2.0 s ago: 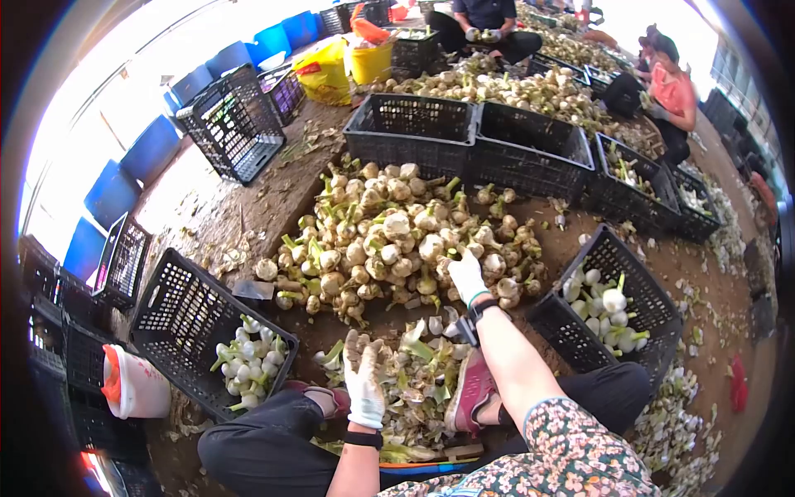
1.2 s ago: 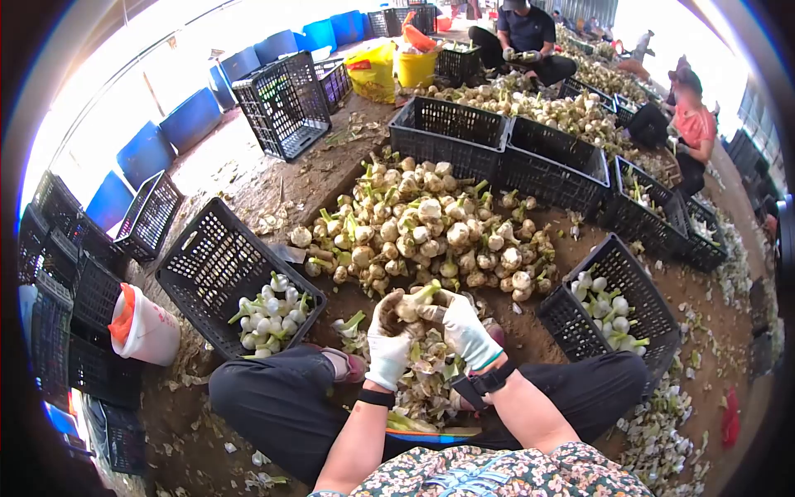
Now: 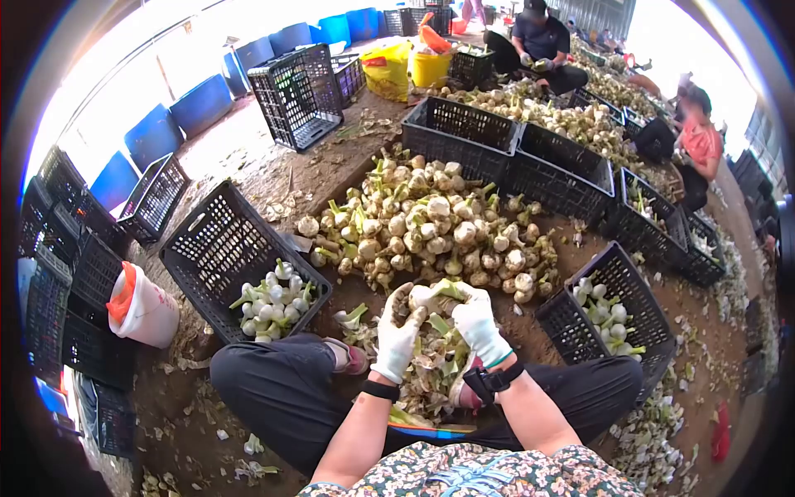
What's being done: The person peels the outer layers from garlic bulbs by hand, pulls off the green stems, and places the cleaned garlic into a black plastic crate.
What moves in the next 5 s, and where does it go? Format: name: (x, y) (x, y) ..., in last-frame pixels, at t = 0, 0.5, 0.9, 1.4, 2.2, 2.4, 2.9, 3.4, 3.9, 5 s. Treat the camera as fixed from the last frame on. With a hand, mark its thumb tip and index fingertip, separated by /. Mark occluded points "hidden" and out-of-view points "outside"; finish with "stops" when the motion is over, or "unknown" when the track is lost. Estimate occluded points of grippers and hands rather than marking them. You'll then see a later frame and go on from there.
garlic bulb with green stem: (421, 297) (400, 300) (411, 309) (410, 303) hidden hidden hidden hidden hidden hidden
large garlic bulb with green stem: (514, 261) (514, 261) (514, 261) (514, 261) (465, 234) (469, 246) (400, 295) (397, 301) (389, 301) (386, 304)
left hand: (425, 308)/(411, 284) (411, 312)/(394, 276) (426, 324)/(413, 285) (399, 301)/(400, 290) (319, 288)/(337, 275) (362, 290)/(368, 286) (413, 312)/(384, 275) (408, 323)/(382, 281) (373, 301)/(385, 285) (404, 322)/(375, 279)
right hand: (438, 298)/(437, 290) (447, 304)/(455, 287) (433, 306)/(428, 299) (429, 306)/(432, 297) (462, 222)/(471, 221) (472, 247)/(479, 234) (397, 288)/(400, 274) (420, 296)/(410, 280) (417, 302)/(406, 285) (404, 301)/(398, 290)

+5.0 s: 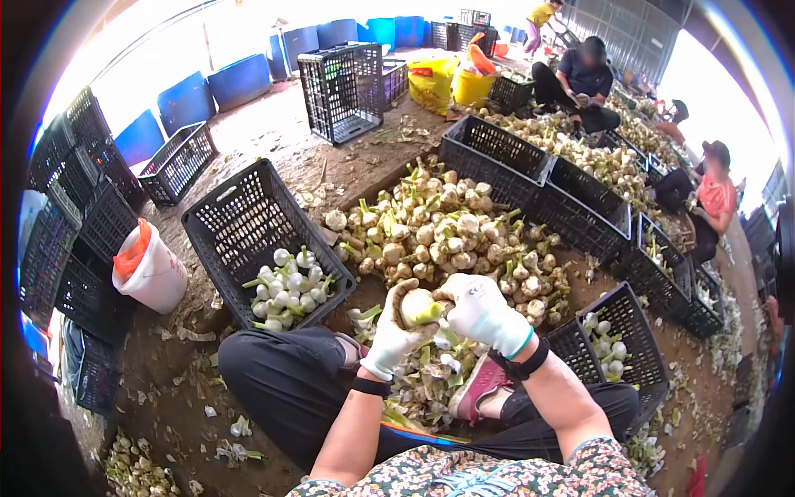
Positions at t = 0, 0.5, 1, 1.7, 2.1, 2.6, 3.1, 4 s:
large garlic bulb with green stem: (417, 307) (422, 304) (406, 305) (409, 300) (411, 299) (407, 303) (407, 297) (401, 297)
left hand: (438, 326)/(414, 281) (436, 319)/(409, 280) (386, 297)/(387, 276) (375, 292)/(388, 284) (404, 297)/(390, 289) (415, 302)/(396, 293) (389, 296)/(389, 287) (357, 293)/(380, 283)
right hand: (441, 306)/(436, 294) (444, 303)/(448, 293) (463, 292)/(467, 286) (473, 321)/(476, 318) (423, 314)/(426, 304) (430, 315)/(429, 308) (452, 301)/(449, 288) (459, 312)/(461, 299)

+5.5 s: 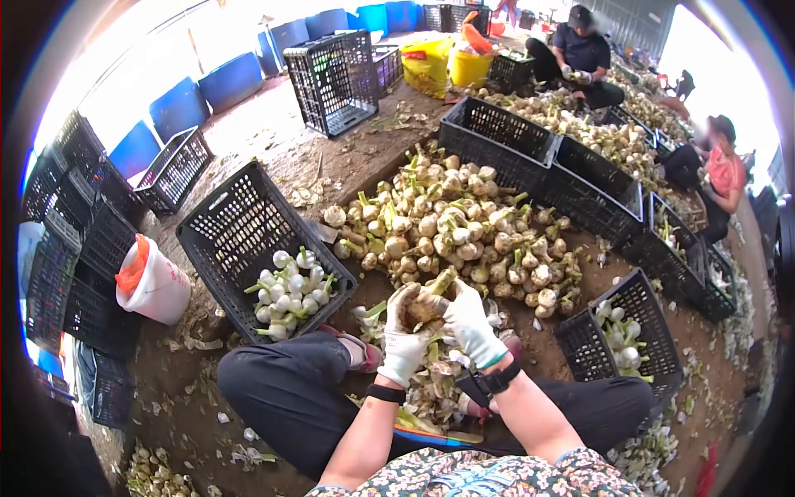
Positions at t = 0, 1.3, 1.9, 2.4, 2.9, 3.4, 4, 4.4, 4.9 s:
garlic bulb with green stem: (424, 304) (423, 313) (429, 327) (422, 311) (432, 306) (440, 307) (423, 321) (583, 306) hidden
left hand: (440, 323)/(413, 288) (433, 334)/(413, 283) (450, 347)/(432, 295) (422, 310)/(417, 301) (417, 306)/(420, 285) (418, 308)/(427, 289) (390, 305)/(401, 293) (427, 304)/(417, 280) (431, 305)/(415, 284)
right hand: (424, 297)/(429, 283) (469, 311)/(475, 288) (447, 325)/(447, 313) (443, 310)/(447, 304) (454, 311)/(454, 298) (483, 298)/(479, 296) (474, 322)/(473, 309) (574, 284)/(559, 278) (516, 244)/(513, 237)

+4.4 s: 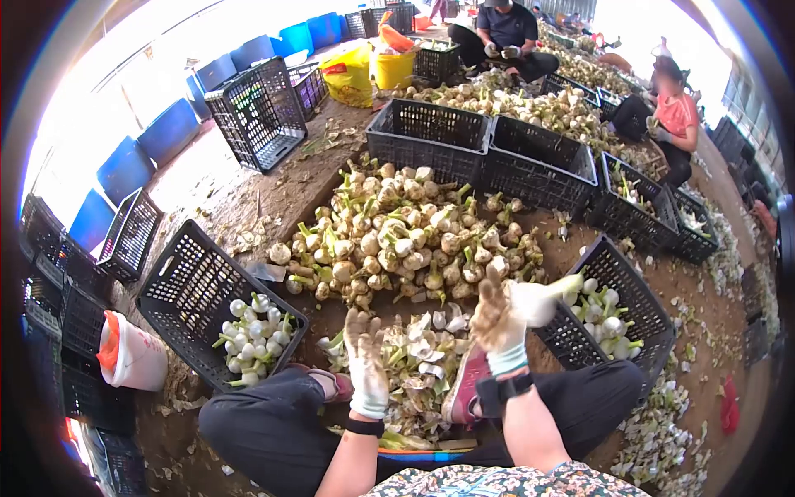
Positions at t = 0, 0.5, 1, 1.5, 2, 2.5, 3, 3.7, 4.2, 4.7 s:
garlic bulb with green stem: hidden (488, 247) (404, 320) (399, 316) (396, 315) (388, 320) (390, 325) (386, 322) (362, 331) (575, 302)
left hand: (362, 337)/(352, 311) (378, 330)/(359, 312) (405, 356)/(375, 317) (379, 359)/(365, 326) (387, 355)/(366, 324) (378, 362)/(356, 322) (395, 365)/(370, 329) (369, 342)/(363, 326) (328, 340)/(342, 315) (363, 326)/(365, 311)
right hand: (520, 281)/(500, 279) (462, 243)/(457, 236) (399, 329)/(396, 322) (409, 348)/(397, 330) (408, 347)/(397, 338) (398, 345)/(397, 323) (394, 348)/(405, 341) (420, 335)/(424, 325) (438, 341)/(441, 330) (503, 285)/(508, 279)

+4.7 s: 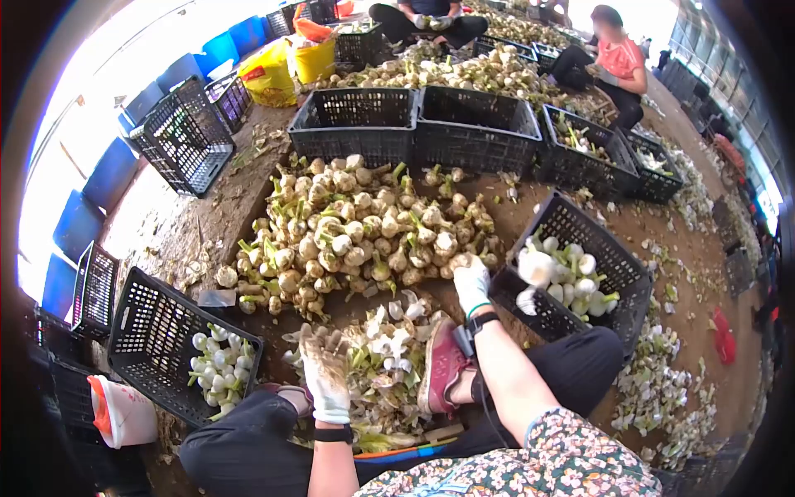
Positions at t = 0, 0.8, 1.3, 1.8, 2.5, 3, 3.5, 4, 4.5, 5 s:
garlic bulb with green stem: (463, 262) (334, 345) (321, 364) (319, 365) (334, 371) (318, 382) (311, 371) (302, 355) (328, 347) (333, 345)
left hand: (305, 341)/(306, 324) (354, 358)/(317, 326) (348, 373)/(311, 337) (336, 368)/(312, 339) (347, 390)/(323, 346) (353, 383)/(314, 340) (327, 365)/(305, 345) (293, 358)/(293, 337) (306, 352)/(311, 337) (310, 344)/(316, 328)
right hand: (454, 263)/(458, 255) (334, 331)/(336, 322) (338, 353)/(327, 336) (344, 355)/(340, 338) (378, 317)/(364, 312) (341, 373)/(334, 357) (341, 365)/(342, 356) (371, 326)/(371, 318) (351, 334)/(355, 330) (345, 355)/(349, 338)

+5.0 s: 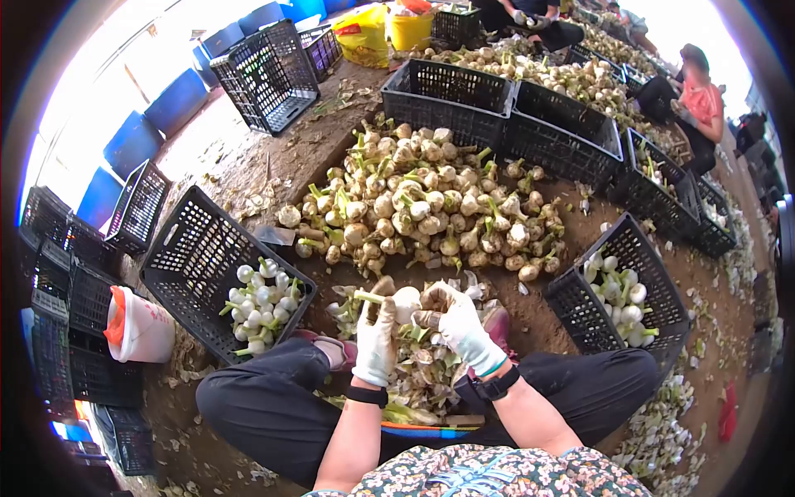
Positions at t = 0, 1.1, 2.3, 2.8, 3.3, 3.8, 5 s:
garlic bulb with green stem: (405, 303) (375, 300) hidden hidden hidden hidden hidden
garlic bulb with green stem: hidden hidden (399, 310) (402, 317) (398, 313) (390, 330) (394, 304)
left hand: (381, 298)/(388, 283) (360, 302)/(368, 285) (419, 328)/(388, 284) (400, 334)/(385, 291) (404, 320)/(390, 292) (395, 355)/(386, 299) (382, 319)/(367, 296)
right hand: (412, 316)/(420, 300) (444, 285)/(440, 279) (402, 299)/(403, 283) (425, 315)/(415, 298) (444, 315)/(424, 292) (465, 279)/(464, 282) (428, 290)/(434, 285)

